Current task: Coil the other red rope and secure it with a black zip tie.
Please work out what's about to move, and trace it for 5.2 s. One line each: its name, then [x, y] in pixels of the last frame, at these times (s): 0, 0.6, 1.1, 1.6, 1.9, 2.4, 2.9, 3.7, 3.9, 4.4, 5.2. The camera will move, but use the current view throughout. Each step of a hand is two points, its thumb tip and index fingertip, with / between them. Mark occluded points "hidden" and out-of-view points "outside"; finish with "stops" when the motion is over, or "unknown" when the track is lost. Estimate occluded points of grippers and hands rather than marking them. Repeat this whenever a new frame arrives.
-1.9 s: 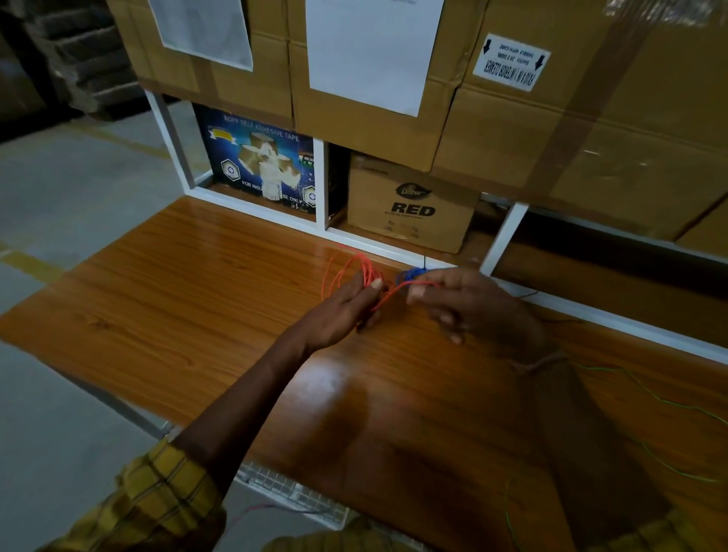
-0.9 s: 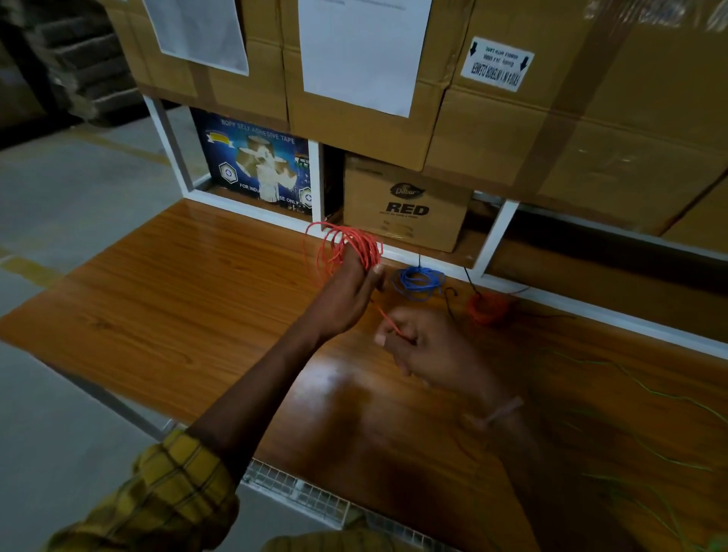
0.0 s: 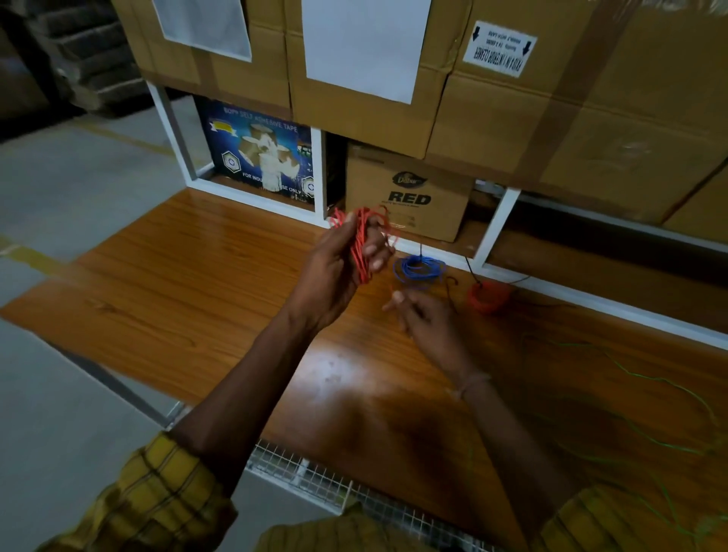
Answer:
large red rope: [361, 241] [371, 251] [436, 282] [447, 256] [459, 252] [474, 252] [469, 231] [478, 284] [480, 294] [491, 341] [485, 328]
left hand: [355, 216]/[381, 231] [398, 270]/[394, 272] [448, 292]/[440, 308] [447, 227]/[474, 236] [455, 229]/[494, 238] [446, 222]/[486, 233] [451, 216]/[495, 230] [480, 234]/[488, 287] [475, 244]/[477, 280] [480, 289]/[475, 313] [474, 303]/[468, 311]
right hand: [397, 294]/[387, 311] [437, 281]/[437, 293] [495, 228]/[499, 228] [470, 308]/[458, 300] [486, 299]/[482, 299] [497, 270]/[496, 265] [482, 261]/[482, 250] [500, 297]/[496, 255] [497, 298]/[503, 273] [500, 341]/[495, 324] [502, 315]/[495, 311]

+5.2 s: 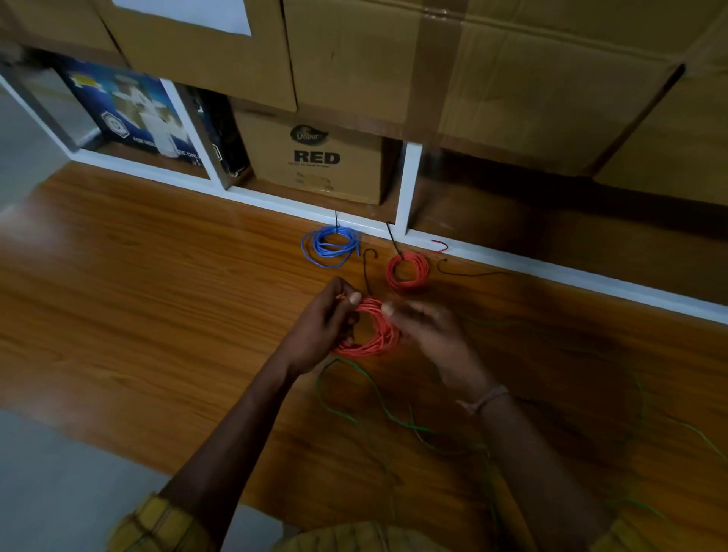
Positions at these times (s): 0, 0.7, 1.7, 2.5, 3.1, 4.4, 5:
large red rope: [367, 327] [311, 320] [334, 328] [360, 340] [371, 324] [391, 310] [389, 307]
black zip tie: [365, 270] [365, 270] [344, 335] hidden hidden [409, 268] [415, 262]
left hand: [356, 296]/[352, 305] [293, 292]/[291, 300] [319, 295]/[316, 305] [366, 295]/[355, 307] [362, 295]/[367, 309] [378, 263]/[381, 267] [381, 259]/[383, 267]
right hand: [384, 311]/[380, 306] [372, 295]/[376, 293] [367, 331]/[363, 330] [371, 327]/[368, 334] [391, 319]/[393, 329] [406, 283]/[407, 289] [414, 276]/[410, 285]

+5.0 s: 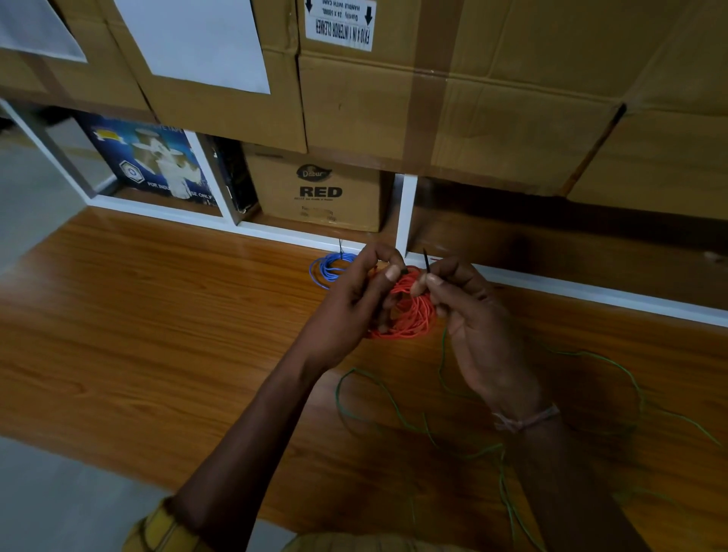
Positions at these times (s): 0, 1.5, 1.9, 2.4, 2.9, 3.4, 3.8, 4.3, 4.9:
large red rope: [405, 310] [420, 309] [416, 312] [420, 311] [417, 314] [415, 318] [415, 318] [412, 322] [412, 329]
black zip tie: [427, 267] [422, 267] [423, 274] [426, 275] [424, 278] [422, 283] [422, 282] [421, 286] [430, 300]
left hand: [395, 269]/[397, 276] [401, 266]/[419, 271] [401, 269]/[409, 285] [404, 269]/[412, 287] [406, 272]/[411, 288] [404, 277]/[408, 293] [403, 275]/[407, 290] [406, 280]/[408, 295] [411, 288]/[414, 297]
right hand: [426, 279]/[423, 286] [440, 273]/[440, 277] [443, 278]/[442, 280] [449, 284]/[446, 278] [445, 288]/[442, 285] [443, 290]/[440, 289] [443, 287]/[440, 288] [437, 292]/[438, 292] [444, 303]/[438, 291]

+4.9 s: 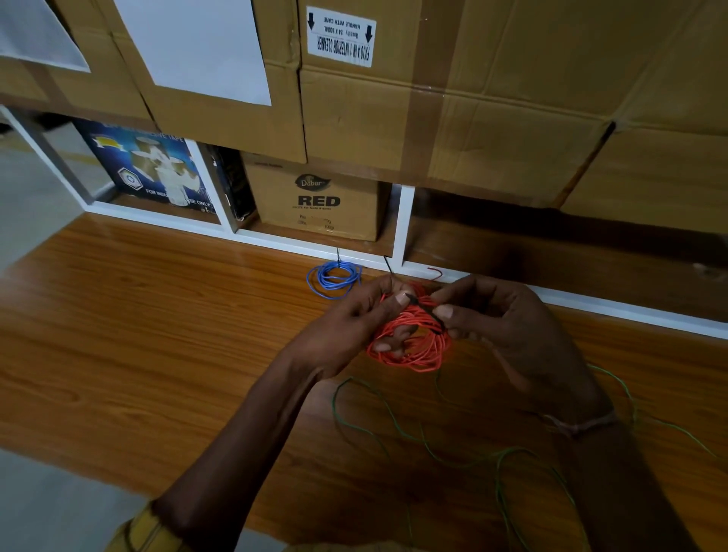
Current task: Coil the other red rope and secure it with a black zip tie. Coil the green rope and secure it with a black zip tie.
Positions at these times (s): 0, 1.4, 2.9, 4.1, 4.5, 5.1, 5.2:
large red rope: [409, 338] [409, 347] [400, 347] [287, 305] [279, 271] [278, 278] [278, 278]
black zip tie: [428, 310] [428, 327] [429, 291] [281, 273] [279, 248] [284, 251] [284, 251]
left hand: [409, 297]/[412, 306] [417, 304]/[423, 314] [408, 308]/[398, 312] [260, 299]/[250, 291] [259, 274]/[251, 261] [333, 387]/[321, 391] [348, 397]/[324, 417]
right hand: [441, 313]/[436, 301] [426, 304]/[416, 292] [443, 274]/[441, 275] [296, 303]/[307, 295] [274, 288]/[278, 266] [386, 372]/[385, 352] [404, 379]/[401, 359]

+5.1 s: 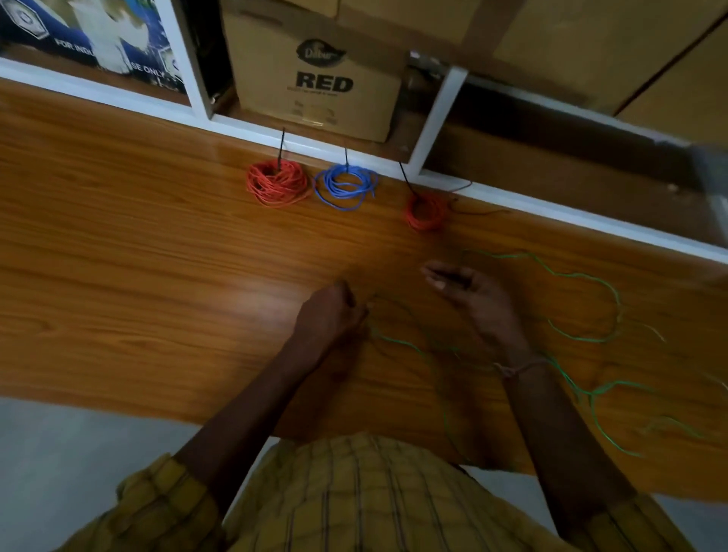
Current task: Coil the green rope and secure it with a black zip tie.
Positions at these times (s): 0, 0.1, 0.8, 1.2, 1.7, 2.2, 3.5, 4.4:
green rope: [557, 364] [557, 364] [536, 380] [510, 370] [541, 377] [516, 331] [479, 246] [491, 255]
left hand: [367, 305]/[350, 309] [383, 314]/[356, 334] [399, 261]/[396, 263] [400, 269]/[398, 277] [516, 322]/[504, 342] [496, 212]/[528, 211] [500, 194]/[536, 195] [503, 259]/[513, 282]
right hand: [433, 289]/[428, 269] [451, 295]/[446, 275] [511, 328]/[509, 323] [505, 368]/[503, 363] [546, 308]/[547, 305] [485, 328]/[478, 304] [472, 263]/[465, 284] [551, 220]/[533, 226]

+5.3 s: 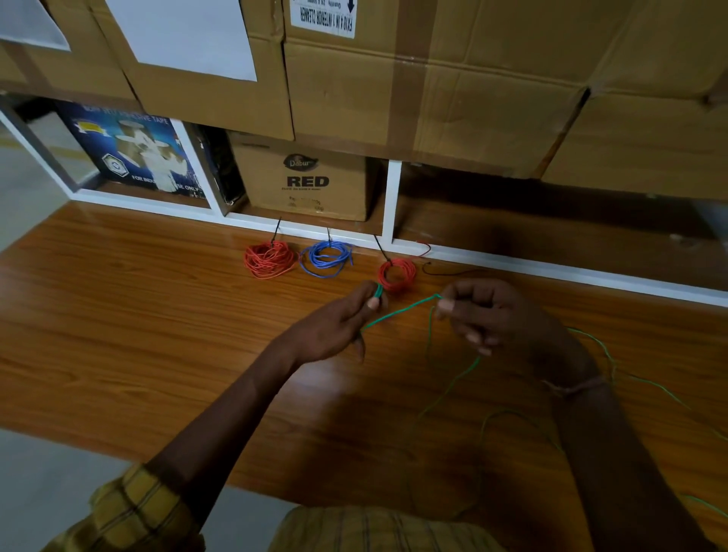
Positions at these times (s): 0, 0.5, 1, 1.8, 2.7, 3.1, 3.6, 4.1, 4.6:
green rope: [392, 313] [379, 320] [353, 283] [372, 313] [394, 340] [376, 298] [392, 294] [416, 363] [393, 293]
left hand: [380, 300]/[381, 311] [381, 304]/[415, 313] [350, 259]/[364, 254] [372, 294]/[405, 300] [399, 321]/[419, 340] [370, 270]/[407, 260] [393, 286]/[401, 271] [428, 345]/[451, 355] [384, 271]/[416, 254]
right hand: [435, 305]/[437, 318] [423, 282]/[422, 291] [374, 389]/[363, 387] [411, 308]/[402, 318] [446, 295]/[449, 298] [401, 344]/[393, 355] [416, 417]/[410, 413] [486, 302]/[485, 308] [413, 362]/[402, 361]

